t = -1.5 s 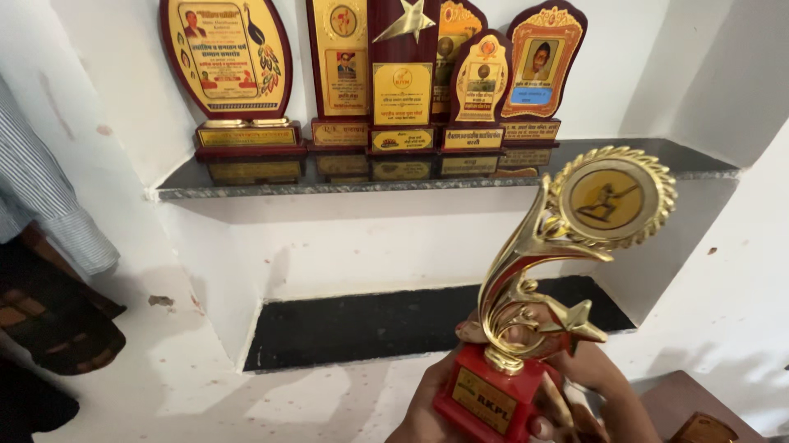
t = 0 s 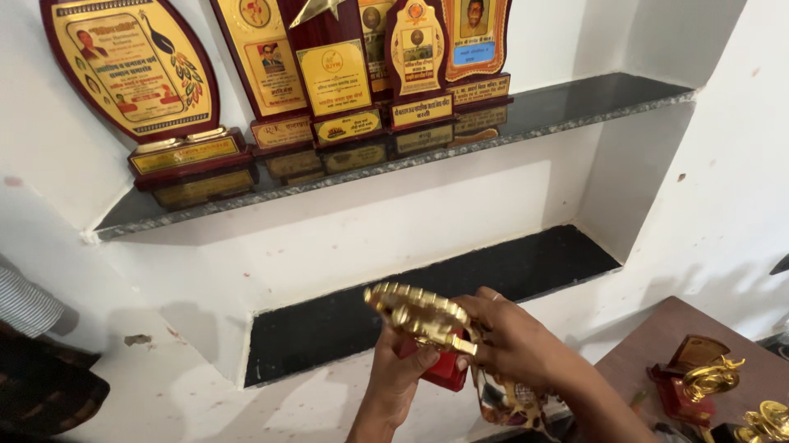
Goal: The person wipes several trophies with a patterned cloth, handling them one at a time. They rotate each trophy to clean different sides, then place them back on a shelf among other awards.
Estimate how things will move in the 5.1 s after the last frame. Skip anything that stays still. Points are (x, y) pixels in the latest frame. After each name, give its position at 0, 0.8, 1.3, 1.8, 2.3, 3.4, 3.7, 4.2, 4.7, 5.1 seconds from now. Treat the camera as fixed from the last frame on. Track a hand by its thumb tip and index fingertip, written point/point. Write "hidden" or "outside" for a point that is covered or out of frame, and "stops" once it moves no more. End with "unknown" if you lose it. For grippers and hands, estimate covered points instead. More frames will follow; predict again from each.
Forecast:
gold star trophy with red base: (425, 330) (426, 286) (389, 278) (426, 264) (409, 252) (491, 243) (557, 245) (619, 240) (581, 232) (652, 239)
patterned cloth: (508, 391) (493, 344) (453, 325) (484, 342) (461, 355) (650, 281) (605, 284) (636, 267) (663, 266) (661, 316)
left hand: (437, 342)/(421, 304) (447, 320)/(417, 299) (428, 303)/(407, 288) (455, 307)/(438, 272) (434, 285)/(404, 261) (522, 285)/(520, 255) (578, 307)/(565, 262) (665, 303)/(573, 273) (618, 295)/(578, 267) (677, 311)/(631, 278)
right hand: (456, 353)/(444, 316) (470, 312)/(460, 284) (447, 333)/(456, 289) (482, 291)/(477, 263) (471, 345)/(466, 315) (671, 265)/(671, 249) (616, 254)/(587, 250) (648, 262)/(622, 266) (690, 231)/(650, 236) (638, 254)/(605, 267)

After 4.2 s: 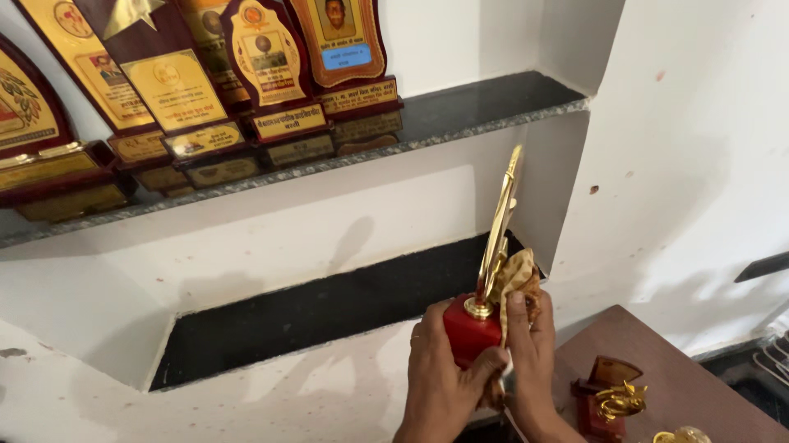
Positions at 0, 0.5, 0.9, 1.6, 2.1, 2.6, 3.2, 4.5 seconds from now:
gold star trophy with red base: (489, 268) (443, 261) (511, 274) (509, 277) (504, 271) (448, 293) (464, 332) (431, 310)
patterned cloth: (515, 295) (541, 297) (540, 349) (546, 279) (540, 286) (574, 289) (515, 235) (457, 305)
left hand: (511, 350)/(451, 300) (456, 341)/(448, 296) (508, 366)/(495, 313) (545, 362)/(490, 306) (525, 364)/(490, 313) (399, 333)/(467, 325) (396, 360)/(465, 346) (374, 366)/(439, 340)
right hand: (522, 293)/(506, 292) (563, 262)/(539, 259) (522, 280)/(497, 289) (554, 281)/(528, 285) (560, 275)/(526, 281) (601, 270)/(588, 267) (533, 258)/(541, 232) (474, 341)/(460, 307)

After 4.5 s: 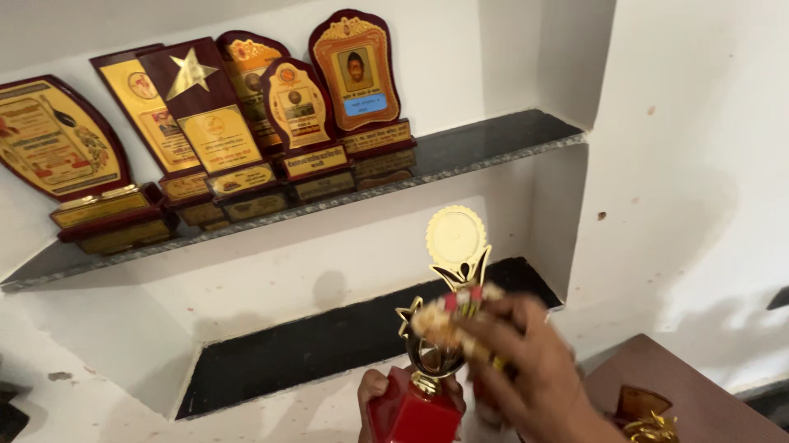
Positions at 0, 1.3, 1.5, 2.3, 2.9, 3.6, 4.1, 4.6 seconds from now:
gold star trophy with red base: (438, 326) (372, 304) (347, 294) (339, 288) (354, 285) (336, 301) (337, 326) (312, 343)
patterned cloth: (459, 317) (440, 327) (401, 329) (400, 332) (364, 355) (414, 376) (410, 361) (386, 277)
left hand: (385, 378)/(446, 355) (384, 365)/(396, 326) (361, 354)/(369, 316) (348, 380)/(360, 317) (339, 350)/(337, 321) (286, 326)/(343, 319) (295, 350)/(366, 353) (257, 367)/(330, 357)
right hand: (475, 351)/(462, 320) (444, 314)/(440, 311) (384, 339)/(401, 296) (380, 351)/(409, 315) (361, 362)/(374, 324) (428, 401)/(431, 368) (397, 366)/(394, 344) (388, 293)/(399, 275)

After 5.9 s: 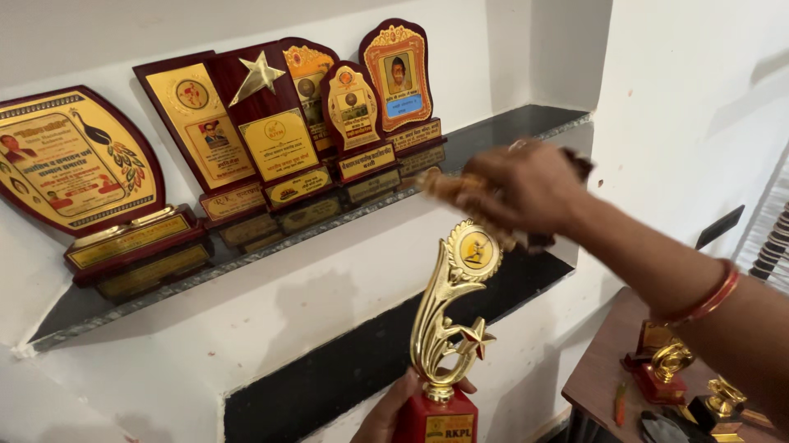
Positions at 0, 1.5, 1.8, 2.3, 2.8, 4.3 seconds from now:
gold star trophy with red base: (450, 332) (419, 313) (413, 319) (395, 293) (433, 229) (218, 166)
patterned cloth: (475, 199) (413, 264) (415, 264) (444, 340) (481, 256) (437, 265)
left hand: (406, 366)/(454, 367) (376, 344)/(436, 337) (378, 351)/(430, 329) (382, 338)/(425, 312) (478, 275)/(429, 300) (258, 231)/(204, 220)
right hand: (460, 193)/(471, 184) (441, 284)/(449, 259) (416, 287)/(418, 263) (450, 354)/(446, 314) (481, 261)/(478, 255) (436, 260)/(431, 255)

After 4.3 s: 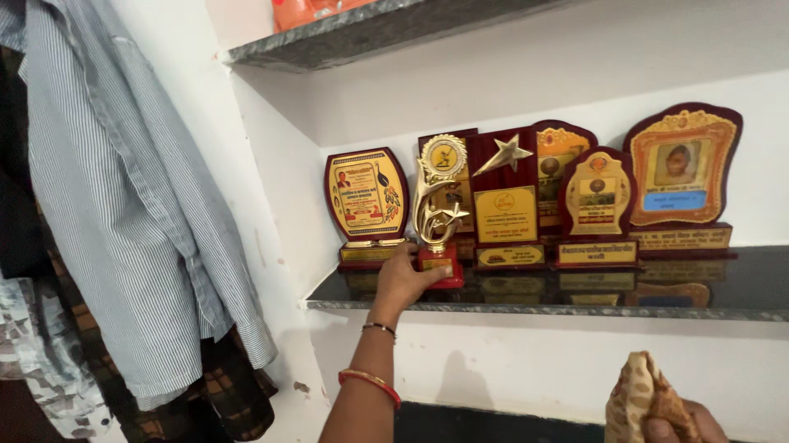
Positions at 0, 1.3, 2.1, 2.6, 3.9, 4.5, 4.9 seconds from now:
gold star trophy with red base: (439, 212) (397, 212) (292, 226) (293, 226) (286, 225) (289, 226) (309, 234)
patterned cloth: (644, 400) outside (563, 386) (453, 283) (436, 280) (477, 283) outside
left hand: (447, 273)/(416, 248) (447, 267)/(408, 265) (351, 274)/(317, 256) (342, 271)/(343, 255) (339, 272)/(336, 260) (344, 275)/(337, 260) (355, 280)/(339, 270)
right hand: (643, 392)/(642, 382) outside/(711, 439) (519, 362)/(531, 351) (439, 255)/(455, 257) (425, 268)/(449, 268) (476, 263)/(489, 255) (673, 440)/(677, 425)

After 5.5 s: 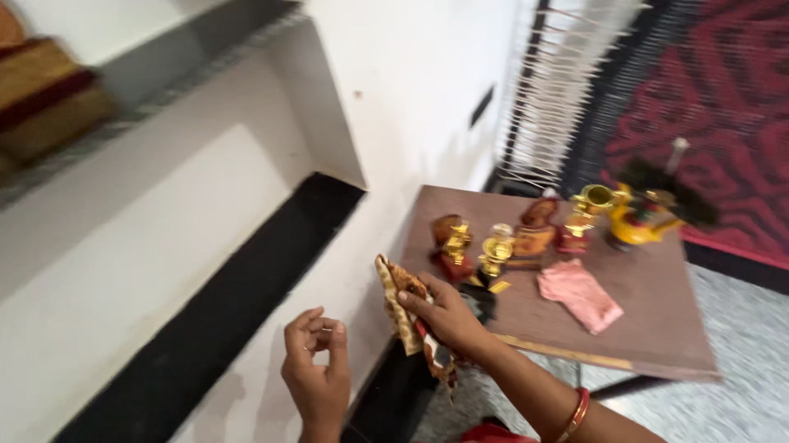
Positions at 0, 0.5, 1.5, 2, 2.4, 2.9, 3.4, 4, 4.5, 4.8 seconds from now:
patterned cloth: (413, 314) (667, 250) (577, 227) (576, 228) (551, 298) (407, 295) (350, 394) (383, 311) (391, 323) (371, 306)
gold cup trophy with black base: (493, 258) (493, 258) (574, 279) (583, 304) (525, 363) (384, 428) outside outside (321, 424) (328, 399)
left hand: (337, 325)/(319, 312) (544, 313)/(529, 295) (564, 319)/(519, 288) (592, 293)/(577, 273) (549, 350)/(531, 340) (429, 426)/(397, 378) outside outside/(306, 426) (367, 426)/(358, 397) (370, 395)/(370, 379)
right hand: (404, 297)/(403, 290) (670, 233)/(664, 232) (590, 252)/(580, 221) (580, 253)/(554, 205) (523, 302)/(516, 247) (397, 309)/(391, 276) (353, 395)/(304, 346) (377, 321)/(358, 286) (403, 322)/(357, 316) (341, 289)/(310, 270)

